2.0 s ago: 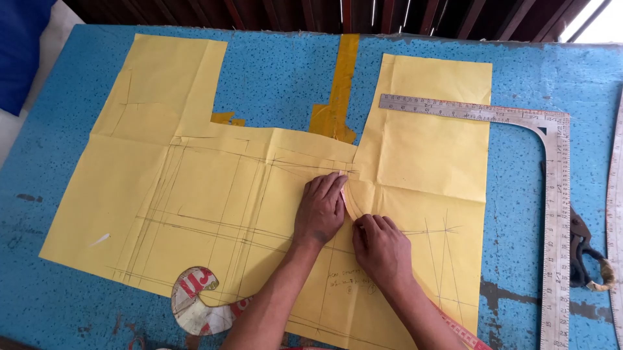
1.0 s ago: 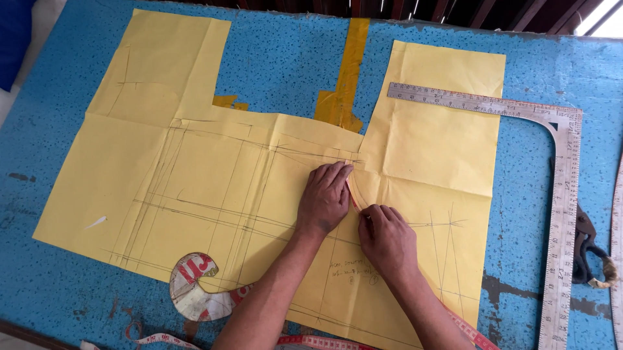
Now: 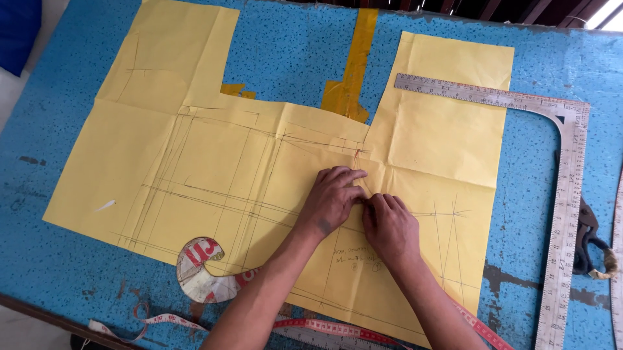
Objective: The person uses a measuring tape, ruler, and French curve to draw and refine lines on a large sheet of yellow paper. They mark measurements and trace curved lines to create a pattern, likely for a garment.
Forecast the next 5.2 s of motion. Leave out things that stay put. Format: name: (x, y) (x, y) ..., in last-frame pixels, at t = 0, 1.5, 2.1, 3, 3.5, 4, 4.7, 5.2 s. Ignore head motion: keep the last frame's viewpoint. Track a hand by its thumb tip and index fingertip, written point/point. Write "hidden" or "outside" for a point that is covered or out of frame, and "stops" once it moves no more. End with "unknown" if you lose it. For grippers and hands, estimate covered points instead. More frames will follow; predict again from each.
red and white measuring tape: (367, 200) (384, 214) (418, 217) (424, 220) (423, 219) (369, 179) (350, 193) (352, 193)
left hand: (359, 196)/(364, 199) (381, 214)/(380, 214) (383, 217)/(381, 216) (383, 217)/(381, 216) (380, 216)/(382, 215) (338, 157)/(355, 145) (336, 154)/(354, 142) (337, 162)/(353, 154)
right hand: (370, 209)/(370, 209) (393, 224)/(388, 221) (452, 230)/(452, 228) (461, 228)/(449, 224) (458, 228)/(447, 223) (384, 200)/(378, 197) (359, 213)/(357, 215) (358, 214)/(357, 213)

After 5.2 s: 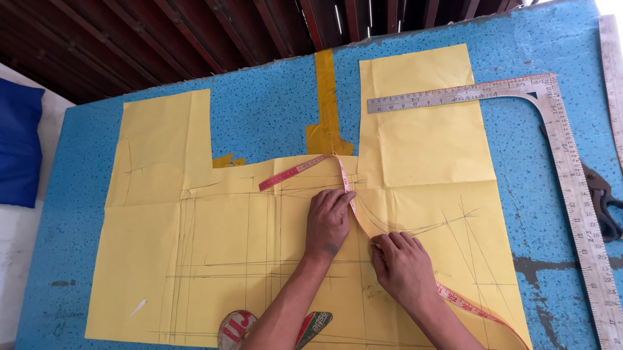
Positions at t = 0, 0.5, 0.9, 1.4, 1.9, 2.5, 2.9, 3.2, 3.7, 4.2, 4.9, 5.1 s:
red and white measuring tape: (364, 229) (364, 228) (365, 229) (369, 231) (375, 227) (379, 225) (391, 232) (402, 233) (414, 234) (447, 231) (455, 230) (456, 228)
left hand: (341, 204)/(353, 193) (341, 203)/(353, 191) (340, 203)/(353, 190) (340, 203)/(353, 191) (342, 201)/(355, 191) (343, 201)/(355, 192) (386, 235)/(389, 232) (388, 233)/(387, 233) (413, 239)/(408, 234) stops
right hand: (376, 248)/(376, 247) (378, 248)/(376, 247) (378, 248)/(376, 247) (383, 249)/(380, 247) (386, 244)/(388, 246) (395, 238)/(394, 236) (400, 241)/(395, 239) (421, 240)/(416, 237) (424, 238)/(419, 238) (489, 236)/(478, 230) (496, 225)/(488, 222) (497, 226)/(490, 222)

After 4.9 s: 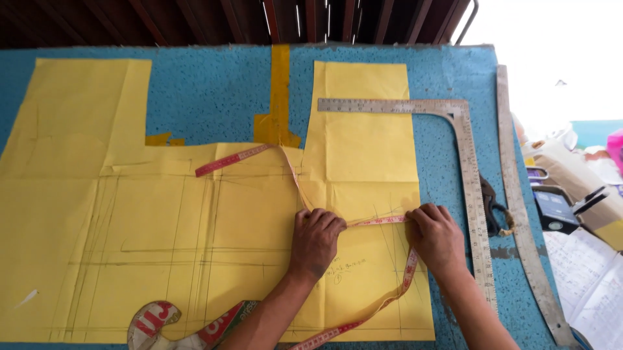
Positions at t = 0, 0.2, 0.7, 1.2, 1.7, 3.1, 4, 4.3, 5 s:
red and white measuring tape: (380, 221) (381, 218) (385, 225) (368, 283) (346, 300) (335, 301) (357, 317) stops
yellow pencil: hidden outside outside outside (373, 263) (366, 291) outside outside outside
left hand: (344, 224)/(343, 225) (344, 223)/(343, 225) (344, 225)/(342, 225) (339, 299)/(334, 294) (326, 323)/(325, 300) (323, 315)/(322, 300) (312, 299)/(300, 273) stops
right hand: (413, 218)/(407, 215) (413, 218)/(408, 215) (420, 264)/(422, 224) outside (352, 261)/(348, 251) (334, 279)/(327, 275) outside outside outside/(401, 346)

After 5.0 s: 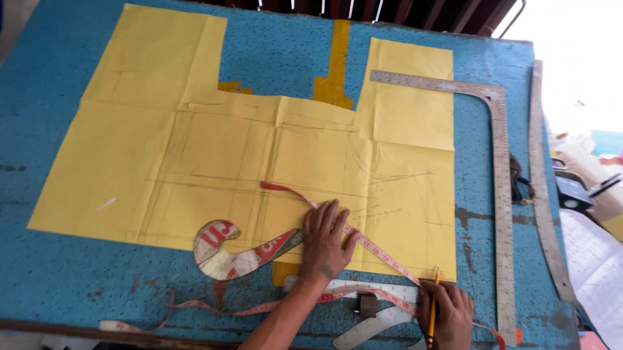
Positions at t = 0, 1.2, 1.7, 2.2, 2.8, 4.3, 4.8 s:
red and white measuring tape: (385, 257) (387, 264) (385, 278) (379, 281) (378, 273) stops
yellow pencil: (433, 309) (446, 312) hidden hidden (414, 343) (419, 242) (370, 238)
grey French curve: (382, 322) (382, 322) (382, 322) (382, 322) (378, 325) (392, 226) (345, 193)
left hand: (357, 233)/(347, 211) (349, 237)/(345, 216) (344, 266)/(345, 247) (337, 266)/(339, 249) (332, 299)/(332, 277) (329, 265)/(321, 245) (316, 201)/(337, 188)
right hand: (423, 292)/(423, 284) (436, 287)/(428, 280) (460, 345)/(438, 331) outside (392, 337)/(388, 322) (399, 227)/(397, 235) (370, 218)/(372, 210)

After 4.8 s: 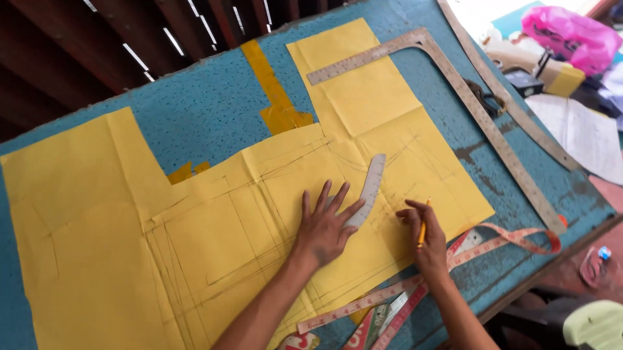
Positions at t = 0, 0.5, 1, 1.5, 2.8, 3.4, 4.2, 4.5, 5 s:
yellow pencil: (423, 227) (425, 233) (426, 234) (427, 232) (416, 192) (406, 172) (406, 210) stops
grey French curve: (367, 199) (381, 176) (382, 176) (381, 172) (378, 173) (380, 174) (383, 139) (390, 141) (391, 140)
left hand: (355, 227)/(364, 202) (372, 186)/(384, 162) (372, 188)/(385, 163) (370, 186)/(385, 159) (369, 186)/(384, 161) (370, 188)/(384, 163) (372, 150)/(390, 129) (378, 153)/(395, 131) (378, 151)/(397, 131)
right hand: (412, 211)/(406, 201) (420, 216)/(415, 200) (423, 214)/(415, 199) (422, 214)/(417, 199) (406, 182)/(412, 172) (399, 162)/(400, 152) (404, 200)/(400, 192) stops

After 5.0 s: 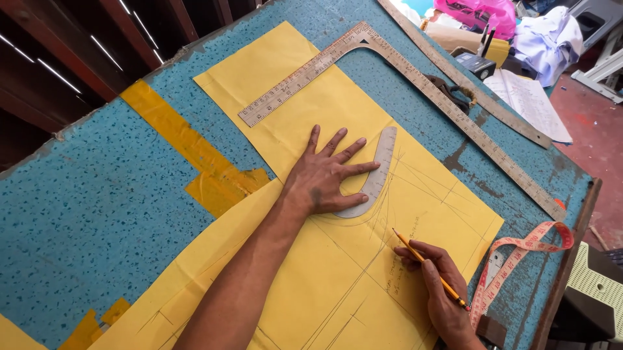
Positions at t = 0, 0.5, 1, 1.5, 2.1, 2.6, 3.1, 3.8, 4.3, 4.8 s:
yellow pencil: (432, 270) (432, 271) (431, 268) (462, 262) outside (503, 297) hidden hidden hidden hidden
grey French curve: (378, 178) (376, 179) (376, 179) (375, 181) (380, 182) (385, 178) (383, 174) (377, 177) (378, 175) (385, 164)
thin black pen: (488, 43) (488, 43) (488, 43) (488, 43) (488, 43) (488, 43) (488, 43) (502, 30) (496, 36) (485, 33)
white marker with black cap: (482, 41) (482, 41) (482, 41) (482, 41) (482, 41) (482, 41) (482, 41) (482, 41) (482, 41) (507, 10)
right hand: (427, 260)/(412, 246) (428, 260)/(414, 246) (426, 259)/(414, 244) (449, 263)/(440, 274) outside (524, 300)/(531, 294) (512, 65)/(513, 62) (502, 24)/(500, 24) (489, 41)/(491, 45) outside

